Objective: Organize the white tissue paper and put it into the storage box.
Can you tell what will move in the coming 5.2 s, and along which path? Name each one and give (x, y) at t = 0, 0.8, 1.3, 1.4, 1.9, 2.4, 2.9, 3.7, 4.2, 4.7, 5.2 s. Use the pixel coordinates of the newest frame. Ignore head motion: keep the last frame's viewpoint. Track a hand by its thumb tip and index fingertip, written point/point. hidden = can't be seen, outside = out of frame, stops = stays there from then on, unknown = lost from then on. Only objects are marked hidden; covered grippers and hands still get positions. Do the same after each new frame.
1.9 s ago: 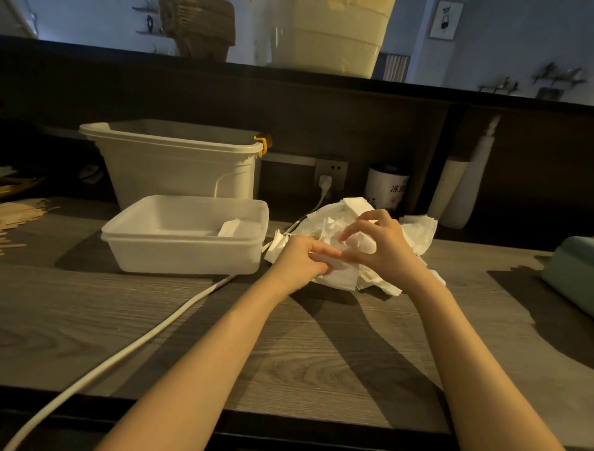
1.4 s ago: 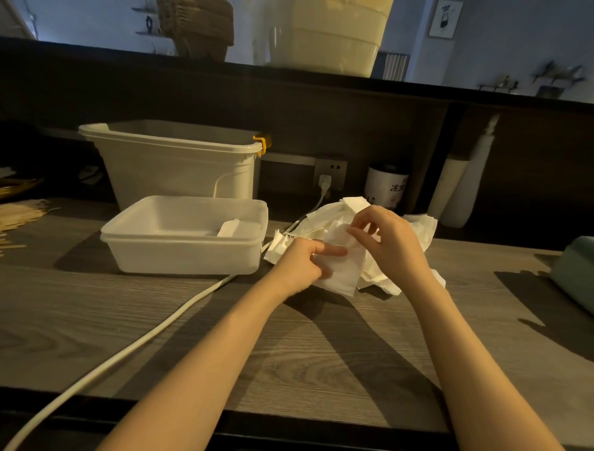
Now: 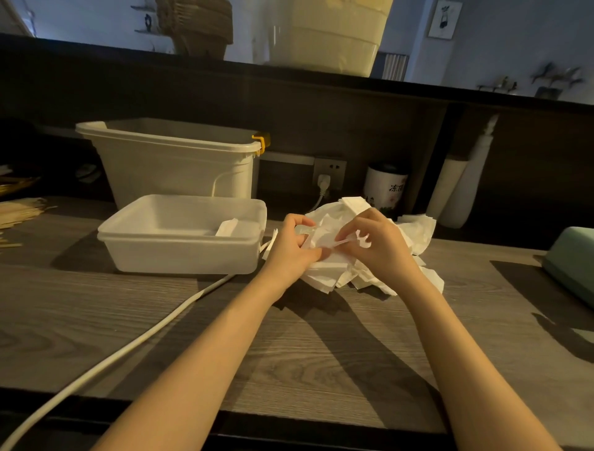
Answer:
stack of white tissues: (327, 259) (324, 258) (337, 265) (336, 260) (316, 239) (318, 244) (334, 258) (301, 234) (303, 235) (292, 234) (307, 235)
white tissue sheet: hidden hidden hidden hidden hidden hidden hidden hidden (362, 243) (349, 235) (327, 242)
left hand: (331, 246)/(314, 219) (328, 247)/(314, 218) (343, 259)/(333, 231) (339, 251)/(330, 230) (309, 228)/(314, 215) (315, 234)/(296, 202) (342, 254)/(340, 247) (306, 238)/(297, 226) (307, 242)/(299, 229) (297, 233)/(290, 226) (324, 238)/(307, 228)
right hand: (334, 244)/(336, 238) (335, 246)/(337, 240) (344, 224)/(344, 222) (353, 214)/(353, 211) (323, 242)/(334, 222) (324, 229)/(347, 210) (331, 221)/(336, 213) (342, 242)/(363, 220) (360, 239)/(364, 232) (363, 214)/(364, 216) (332, 231)/(334, 227)

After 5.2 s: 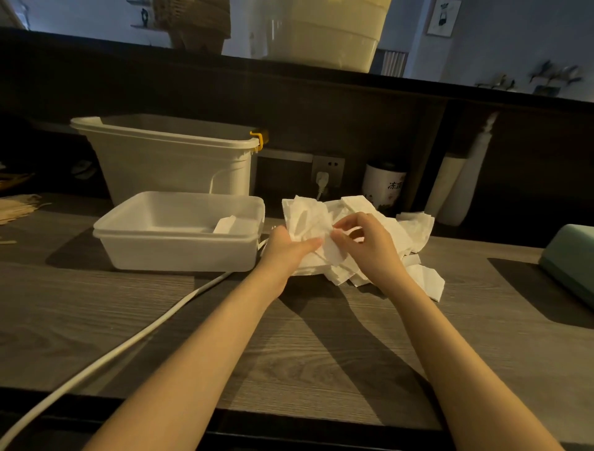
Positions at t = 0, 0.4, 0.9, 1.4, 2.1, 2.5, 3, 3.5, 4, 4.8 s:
stack of white tissues: (305, 232) (311, 247) (304, 241) (321, 257) (327, 260) (327, 258) (303, 231) (301, 234) (304, 240) (324, 254)
white tissue sheet: (325, 239) (333, 251) (352, 249) (327, 248) hidden hidden hidden hidden hidden hidden
white tissue sheet: hidden hidden hidden hidden hidden hidden (353, 252) (351, 253) (358, 233) (327, 248)
left hand: (323, 235)/(305, 225) (327, 240)/(317, 228) (300, 220)/(296, 224) (318, 233)/(324, 232) (333, 270)/(333, 238) (335, 249)/(332, 237) (300, 223)/(294, 223) (298, 224)/(290, 223) (303, 231)/(292, 230) (330, 246)/(320, 235)
right hand: (330, 228)/(333, 224) (321, 251)/(332, 231) (335, 233)/(340, 229) (317, 236)/(331, 214) (333, 224)/(346, 210) (336, 221)/(336, 223) (342, 258)/(342, 241) (353, 257)/(348, 252) (373, 199)/(365, 200) (346, 215)/(345, 214)

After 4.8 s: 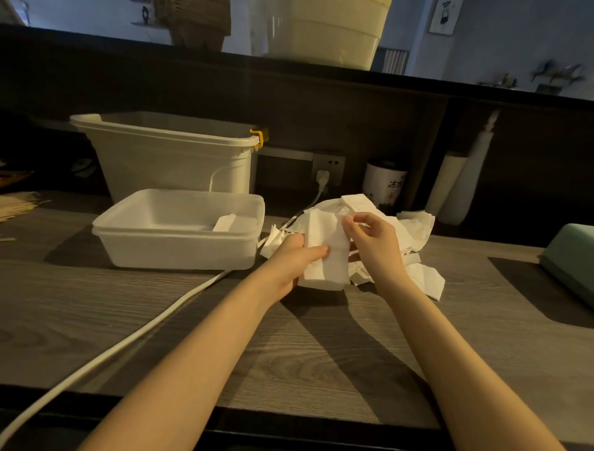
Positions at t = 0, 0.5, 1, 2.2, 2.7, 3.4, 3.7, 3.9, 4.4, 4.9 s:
stack of white tissues: (324, 253) (297, 229) (296, 230) (323, 257) (328, 257) (300, 232) (299, 232) (298, 233) (297, 235) (321, 264)
white tissue sheet: hidden (332, 266) (330, 265) (329, 250) (332, 249) hidden hidden hidden hidden hidden
white tissue sheet: hidden hidden hidden hidden hidden (333, 267) (331, 263) (333, 247) (346, 226) (328, 249)
left hand: (331, 245)/(320, 233) (296, 225)/(287, 220) (295, 226)/(285, 221) (315, 224)/(328, 226) (333, 253)/(328, 238) (296, 231)/(288, 223) (294, 232)/(286, 224) (293, 232)/(285, 224) (295, 232)/(286, 227) (319, 232)/(330, 237)
right hand: (346, 214)/(345, 213) (322, 278)/(324, 261) (327, 270)/(326, 264) (345, 218)/(342, 221) (337, 221)/(347, 214) (330, 277)/(331, 262) (335, 272)/(333, 267) (337, 257)/(335, 253) (373, 210)/(366, 208) (349, 220)/(348, 218)

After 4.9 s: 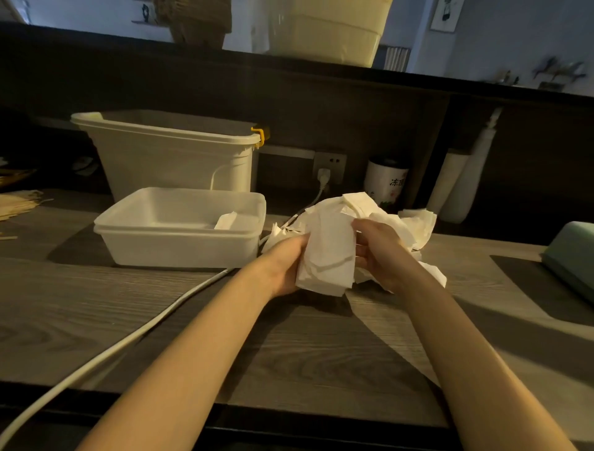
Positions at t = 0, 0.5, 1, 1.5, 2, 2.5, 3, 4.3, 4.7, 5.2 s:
stack of white tissues: (323, 262) (327, 256) (323, 247) (305, 234) (303, 236) (315, 253) (323, 257) (317, 244) (309, 247) (317, 260)
white tissue sheet: hidden hidden hidden (354, 238) (356, 231) (331, 228) (326, 235) hidden hidden hidden
white tissue sheet: hidden hidden hidden hidden hidden hidden hidden (382, 225) (348, 218) (337, 244)
left hand: (321, 230)/(332, 235) (336, 257)/(331, 243) (327, 249)/(324, 236) (308, 238)/(300, 228) (310, 236)/(300, 229) (318, 234)/(312, 235) (323, 247)/(318, 234) (312, 227)/(310, 226) (300, 225)/(302, 229) (318, 233)/(316, 233)
right hand: (351, 218)/(351, 216) (337, 228)/(347, 212) (357, 215)/(359, 209) (349, 242)/(361, 219) (370, 215)/(368, 213) (334, 219)/(339, 215) (332, 227)/(345, 215) (404, 226)/(397, 209) (363, 216)/(358, 199) (332, 225)/(344, 209)

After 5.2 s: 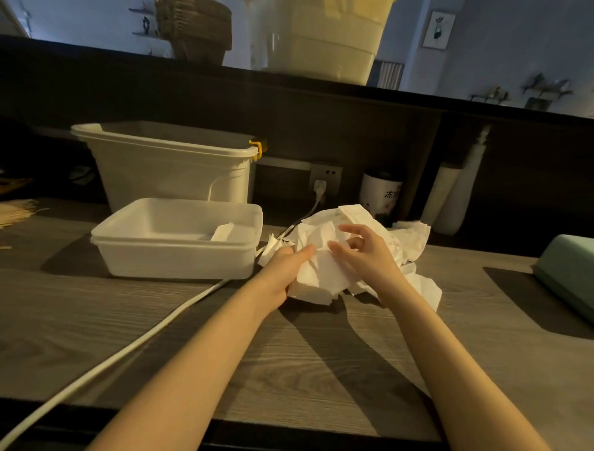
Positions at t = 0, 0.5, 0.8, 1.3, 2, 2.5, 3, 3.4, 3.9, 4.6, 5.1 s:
stack of white tissues: (313, 272) (314, 267) (321, 272) (318, 261) (309, 256) (301, 258) (311, 270) (320, 263) (315, 244) (308, 297) (309, 303)
white tissue sheet: (332, 256) (346, 248) (326, 256) hidden hidden hidden hidden hidden hidden hidden hidden
white tissue sheet: (356, 215) (356, 215) (356, 215) (356, 215) (353, 220) (334, 236) (329, 245) (324, 244) hidden hidden hidden
left hand: (314, 245)/(312, 245) (305, 243)/(315, 246) (305, 232)/(317, 242) (315, 256)/(310, 245) (307, 251)/(299, 246) (292, 245)/(291, 246) (303, 248)/(307, 249) (319, 247)/(315, 250) (315, 233)/(308, 232) (306, 302)/(292, 258) (311, 308)/(300, 243)
right hand: (328, 237)/(340, 221) (339, 227)/(339, 227) (323, 240)/(342, 226) (354, 228)/(365, 217) (372, 225)/(368, 227) (332, 242)/(334, 223) (326, 236)/(333, 227) (317, 243)/(327, 232) (309, 248)/(316, 234) (322, 296)/(339, 264) (316, 303)/(336, 246)

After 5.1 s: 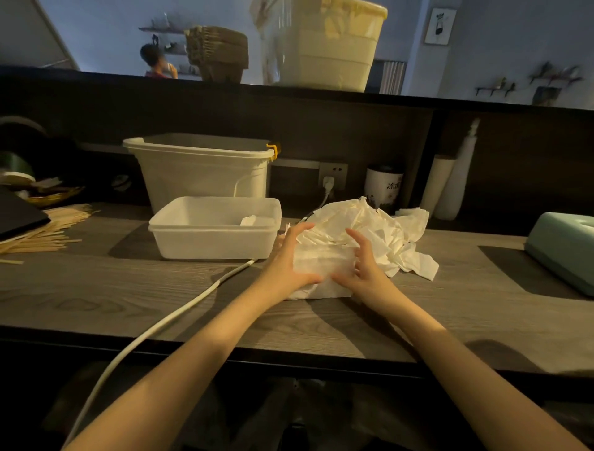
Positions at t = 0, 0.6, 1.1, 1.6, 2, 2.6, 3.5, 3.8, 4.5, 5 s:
stack of white tissues: (323, 272) (321, 273) (321, 270) (317, 266) (290, 242) (261, 190) (212, 213) (221, 223) stops
left hand: (325, 276)/(314, 223) (319, 284)/(309, 232) (319, 275)/(302, 239) (315, 270)/(305, 240) (300, 233)/(297, 234) (261, 178)/(261, 177) (206, 212)/(206, 210) (218, 226)/(211, 223) (234, 224)/(219, 220) (278, 182)/(286, 187)
right hand: (329, 271)/(343, 226) (326, 283)/(333, 238) (327, 273)/(342, 244) (331, 257)/(338, 242) (300, 209)/(303, 198) (267, 174)/(271, 166) (267, 205)/(266, 198) (270, 207)/(267, 199) (271, 201)/(268, 199) (305, 221)/(306, 215)

